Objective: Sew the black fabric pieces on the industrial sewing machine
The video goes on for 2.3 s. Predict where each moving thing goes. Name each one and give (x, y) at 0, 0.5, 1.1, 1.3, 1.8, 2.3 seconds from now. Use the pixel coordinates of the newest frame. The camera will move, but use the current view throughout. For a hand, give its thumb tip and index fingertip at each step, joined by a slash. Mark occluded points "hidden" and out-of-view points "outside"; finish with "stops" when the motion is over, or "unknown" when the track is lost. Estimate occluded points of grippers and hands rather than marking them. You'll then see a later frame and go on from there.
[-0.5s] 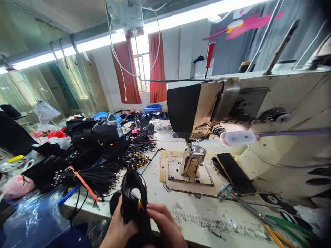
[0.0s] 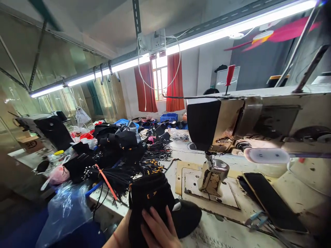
black fabric boot upper with gold zipper: (153, 205) (152, 206) (153, 208) (157, 206) (169, 185) (170, 185)
right hand: (149, 226)/(140, 222) (142, 247)/(145, 223) (168, 203)/(167, 187) (170, 197)/(169, 188) (169, 178)/(164, 188) (168, 182)/(170, 193)

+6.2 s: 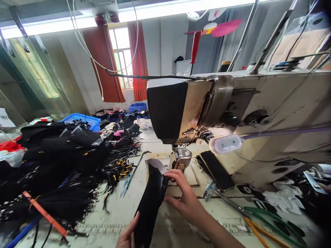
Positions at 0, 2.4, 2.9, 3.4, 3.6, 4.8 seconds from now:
black fabric boot upper with gold zipper: (151, 201) (133, 199) (132, 199) (136, 201) (141, 198) (142, 196)
right hand: (165, 192)/(165, 175) (133, 245)/(128, 237) (135, 234)/(125, 234) (137, 231)/(131, 232) (137, 233)/(130, 230) (130, 241)/(124, 230)

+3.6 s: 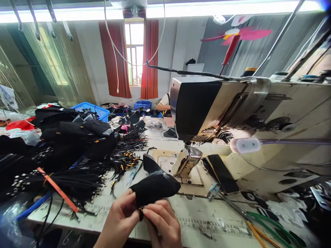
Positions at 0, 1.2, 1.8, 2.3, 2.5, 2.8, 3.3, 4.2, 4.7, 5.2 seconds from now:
black fabric boot upper with gold zipper: (154, 187) (156, 186) (147, 182) (146, 184) (146, 184) (146, 184) (150, 181) (147, 198) (157, 194) (159, 201)
left hand: (145, 211)/(150, 204) (140, 202)/(143, 190) (131, 177)/(145, 176) (132, 174)/(142, 174) (133, 175)/(145, 174) (135, 175)/(148, 174) (138, 178)/(147, 175) (136, 226)/(132, 210) (142, 214)/(159, 213) (161, 217)/(158, 186)
right hand: (151, 217)/(145, 213) (147, 221)/(140, 212) (160, 205)/(155, 196) (157, 208)/(152, 198) (157, 208)/(152, 199) (157, 208)/(153, 199) (168, 199)/(161, 191) (168, 193)/(166, 198) (178, 180)/(178, 185) (180, 187)/(183, 191)

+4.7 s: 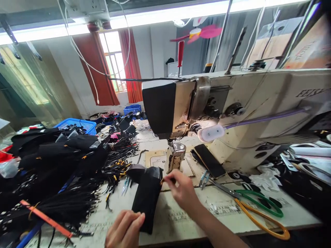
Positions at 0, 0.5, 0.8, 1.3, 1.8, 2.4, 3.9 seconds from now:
black fabric boot upper with gold zipper: (147, 196) (149, 203) (167, 200) (194, 179) (183, 162) (178, 160) (174, 157)
left hand: (135, 220)/(149, 215) (153, 218)/(148, 188) (179, 223)/(163, 196) (186, 171)/(181, 168) (177, 151)/(176, 147) (174, 149)/(172, 150) (175, 149)/(171, 151)
right hand: (166, 178)/(167, 183) (167, 184)/(171, 187) (186, 196)/(174, 182) (193, 158)/(195, 162) (188, 146)/(183, 142) (196, 159)/(180, 148) (185, 156)/(179, 139)

